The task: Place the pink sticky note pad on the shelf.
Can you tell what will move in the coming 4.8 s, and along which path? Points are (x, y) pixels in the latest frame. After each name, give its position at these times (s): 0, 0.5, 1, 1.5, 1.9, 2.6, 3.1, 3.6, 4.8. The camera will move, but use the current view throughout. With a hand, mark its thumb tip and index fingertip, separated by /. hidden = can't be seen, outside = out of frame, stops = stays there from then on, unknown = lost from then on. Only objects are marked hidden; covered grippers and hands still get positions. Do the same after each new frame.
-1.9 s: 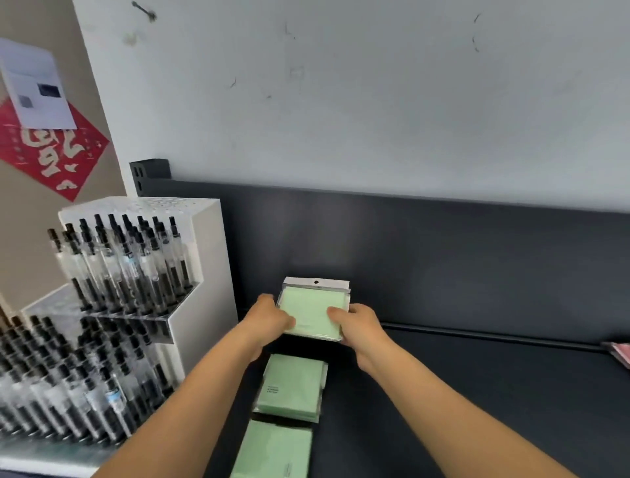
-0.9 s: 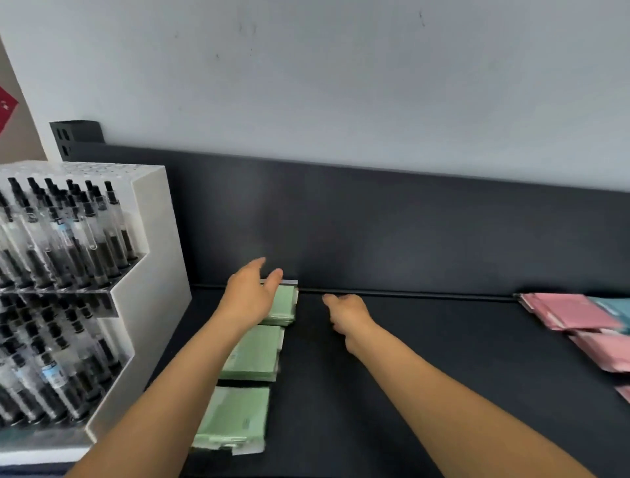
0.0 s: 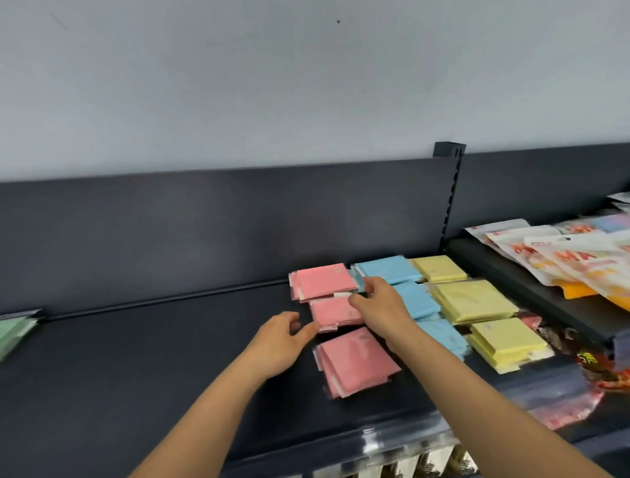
small pink sticky note stack: (335, 311) (333, 314) (264, 299) (192, 354) (86, 395) (23, 440) (13, 447) (12, 447) (6, 452)
left hand: (318, 323)/(299, 310) (326, 327)/(319, 312) (251, 312)/(254, 286) (163, 367)/(170, 345) (39, 411)/(68, 387) outside outside outside (345, 362)/(330, 352)
right hand: (352, 295)/(358, 282) (344, 319)/(347, 305) (279, 295)/(275, 278) (218, 354)/(199, 324) (111, 391)/(102, 364) (31, 428)/(87, 380) (32, 432)/(63, 393) (30, 426)/(70, 390) (351, 353)/(365, 313)

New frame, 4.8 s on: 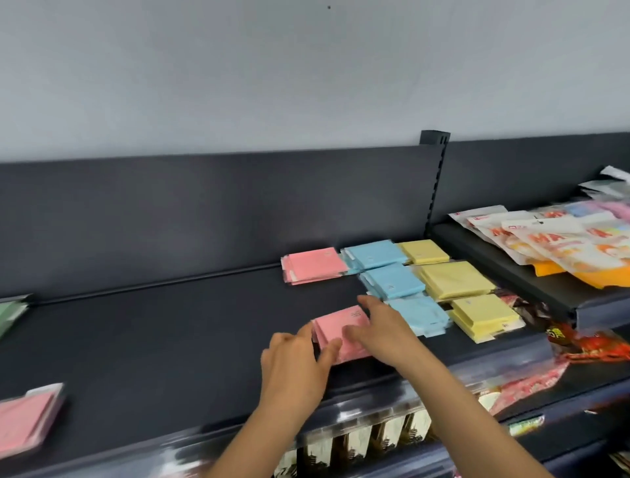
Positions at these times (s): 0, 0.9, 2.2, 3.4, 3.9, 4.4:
pink sticky note pad stack: (342, 332) (273, 322) (67, 354) stops
pink sticky note stack with hang tab: (314, 265) (314, 265) (314, 265) (310, 264) (309, 266) (271, 263)
left hand: (337, 335)/(322, 328) (256, 340)/(253, 300) (47, 347)/(51, 356) (290, 261)/(279, 269) (299, 270)/(285, 260) (260, 282)/(256, 253)
right hand: (343, 327)/(355, 292) (292, 329)/(284, 285) (71, 347)/(86, 344) (321, 254)/(333, 251) (323, 260)/(324, 256) (286, 271)/(287, 256)

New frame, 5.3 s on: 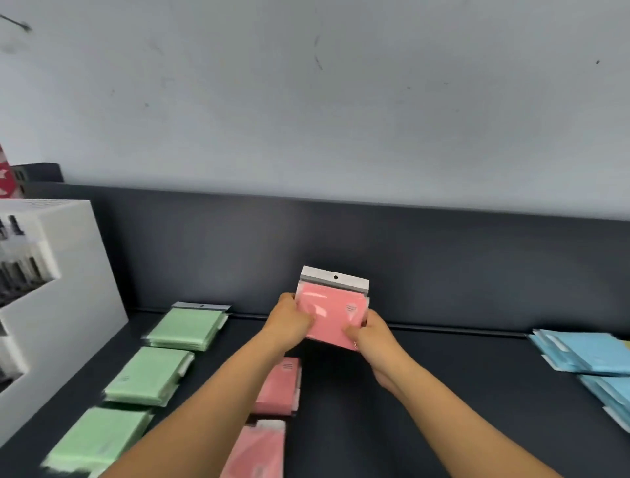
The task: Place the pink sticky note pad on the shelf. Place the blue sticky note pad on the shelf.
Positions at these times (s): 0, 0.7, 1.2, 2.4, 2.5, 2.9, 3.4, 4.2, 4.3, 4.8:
pink sticky note stack with hang tab: (332, 309) (283, 328) (290, 328) (279, 328) stops
small blue sticky note stack: outside outside outside outside outside (626, 466) (562, 452) (459, 442) (446, 441) (379, 439)
left hand: (309, 315)/(303, 303) (267, 322)/(249, 326) (276, 304)/(248, 292) outside outside outside/(615, 411) outside/(532, 408) (460, 454)/(421, 385) (444, 452)/(406, 384) (364, 437)/(357, 411)
right hand: (348, 330)/(345, 311) (297, 332)/(306, 335) (313, 329)/(334, 333) outside outside outside outside/(621, 420) (516, 467)/(500, 415) (501, 467)/(486, 414) (412, 439)/(406, 419)

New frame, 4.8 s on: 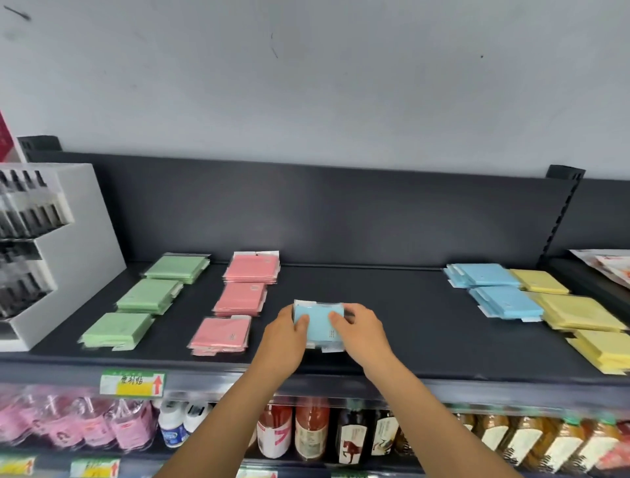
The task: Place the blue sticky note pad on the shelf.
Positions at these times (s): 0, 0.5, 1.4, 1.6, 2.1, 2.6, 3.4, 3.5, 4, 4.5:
blue sticky note pad stack: (506, 302) (506, 302) (506, 302) (506, 302) (499, 296) (491, 302) (434, 281) (412, 279) (328, 287) (320, 297)
left hand: (303, 311)/(302, 303) (308, 323)/(296, 304) (479, 300)/(452, 272) (507, 301)/(478, 281) (507, 295)/(492, 280) (481, 304)/(480, 275) (421, 278)/(413, 254) (399, 274)/(395, 256) (317, 286)/(319, 288) (309, 290)/(297, 292)
right hand: (334, 311)/(334, 305) (336, 325)/(346, 335) (503, 283)/(511, 269) (515, 289)/(515, 288) (502, 292)/(501, 284) (496, 304)/(508, 272) (438, 293)/(440, 261) (416, 289)/(418, 260) (333, 289)/(332, 281) (330, 291)/(332, 286)

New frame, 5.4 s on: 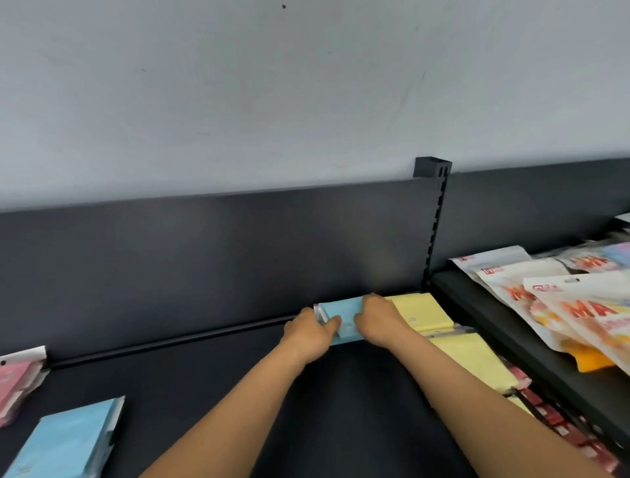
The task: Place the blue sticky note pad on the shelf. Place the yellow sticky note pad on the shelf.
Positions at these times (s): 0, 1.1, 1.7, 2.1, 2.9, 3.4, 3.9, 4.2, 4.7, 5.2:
wide blue sticky note stack: (343, 319) (252, 344) (210, 326) (107, 347) (114, 363) stops
yellow sticky note pad stack: (505, 435) (505, 435) (505, 435) (505, 435) (505, 435) (505, 435) (505, 435) (498, 432) (492, 445) (396, 471)
left hand: (339, 317)/(319, 317) (226, 365)/(204, 308) (180, 345)/(177, 323) (78, 357)/(85, 356) (112, 328)/(98, 323) (356, 344)/(341, 313) (445, 371)/(404, 354) (512, 444)/(437, 409) (488, 476)/(453, 416) (391, 475)/(331, 406)
right hand: (360, 314)/(363, 307) (274, 348)/(274, 324) (220, 330)/(232, 310) (141, 343)/(127, 331) (167, 352)/(190, 331) (375, 334)/(376, 307) (487, 368)/(485, 327) (512, 447)/(498, 369) (515, 462)/(493, 373) (409, 470)/(388, 411)

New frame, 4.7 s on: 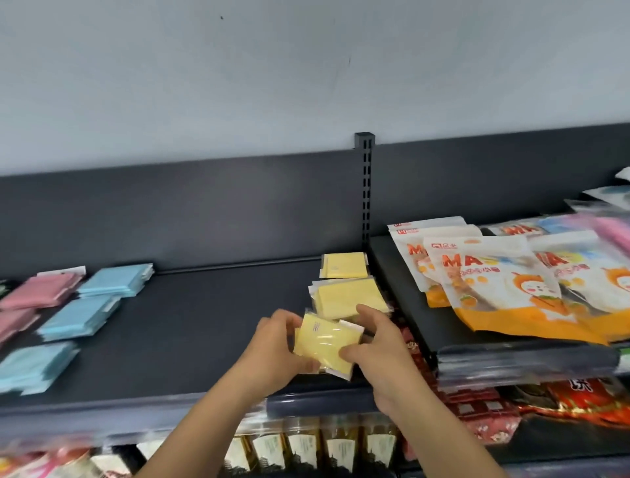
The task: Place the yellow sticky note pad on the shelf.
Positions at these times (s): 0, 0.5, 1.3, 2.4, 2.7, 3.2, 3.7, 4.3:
yellow sticky note pad stack: (328, 344) (248, 343) (156, 352) (134, 352) (140, 353) (142, 364) (141, 362) (149, 353)
left hand: (319, 363)/(306, 322) (241, 345)/(216, 300) (134, 339)/(135, 317) (114, 360)/(117, 312) (120, 345)/(130, 318) (120, 347)/(131, 324) (123, 382)/(133, 332) (145, 345)/(160, 305)
right hand: (337, 354)/(352, 300) (261, 348)/(257, 311) (164, 340)/(189, 308) (147, 363)/(147, 319) (144, 349)/(169, 322) (141, 345)/(179, 326) (148, 356)/(177, 331) (169, 332)/(199, 308)

